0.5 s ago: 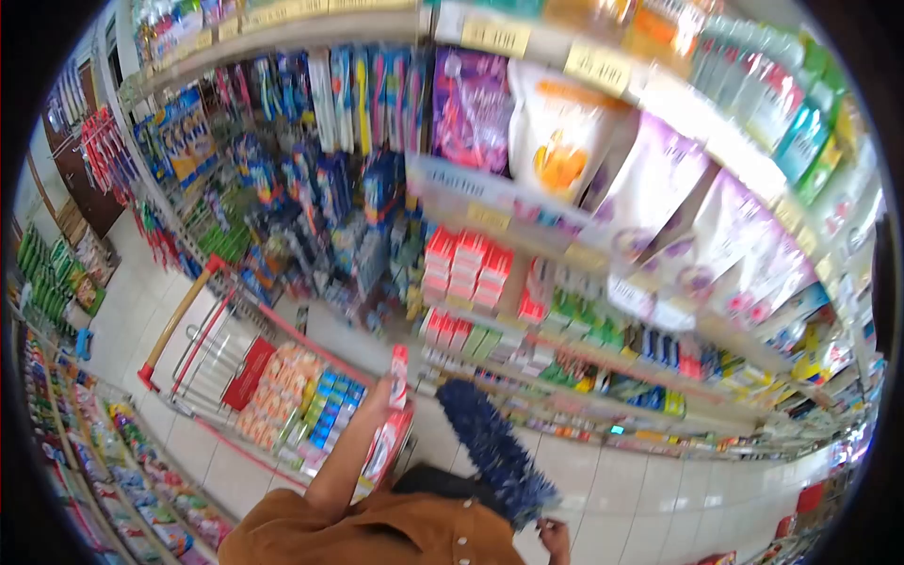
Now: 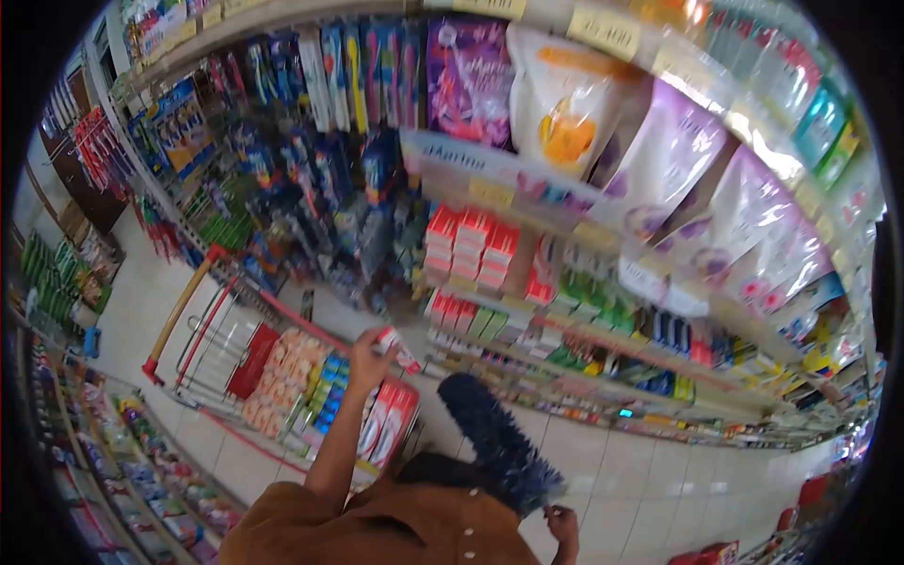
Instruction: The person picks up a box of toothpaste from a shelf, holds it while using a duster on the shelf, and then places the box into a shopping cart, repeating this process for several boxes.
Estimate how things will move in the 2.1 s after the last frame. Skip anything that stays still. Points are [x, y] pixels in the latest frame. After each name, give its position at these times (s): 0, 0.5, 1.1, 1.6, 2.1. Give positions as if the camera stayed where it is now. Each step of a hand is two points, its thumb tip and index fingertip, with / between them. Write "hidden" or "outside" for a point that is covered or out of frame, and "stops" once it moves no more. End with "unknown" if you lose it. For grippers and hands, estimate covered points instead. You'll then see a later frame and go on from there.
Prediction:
red and white toothpaste box: [398, 350] [374, 339] [400, 315] hidden hidden
fluffy dark blue duster: [499, 442] [504, 444] [501, 452] [512, 450] [516, 455]
left hand: [397, 349]/[388, 331] [383, 346]/[374, 330] [405, 335]/[396, 319] [440, 290]/[432, 289] [443, 288]/[438, 281]
right hand: [547, 508]/[547, 517] [547, 515]/[546, 522] [540, 518]/[540, 527] [544, 520]/[540, 531] [544, 523]/[539, 536]

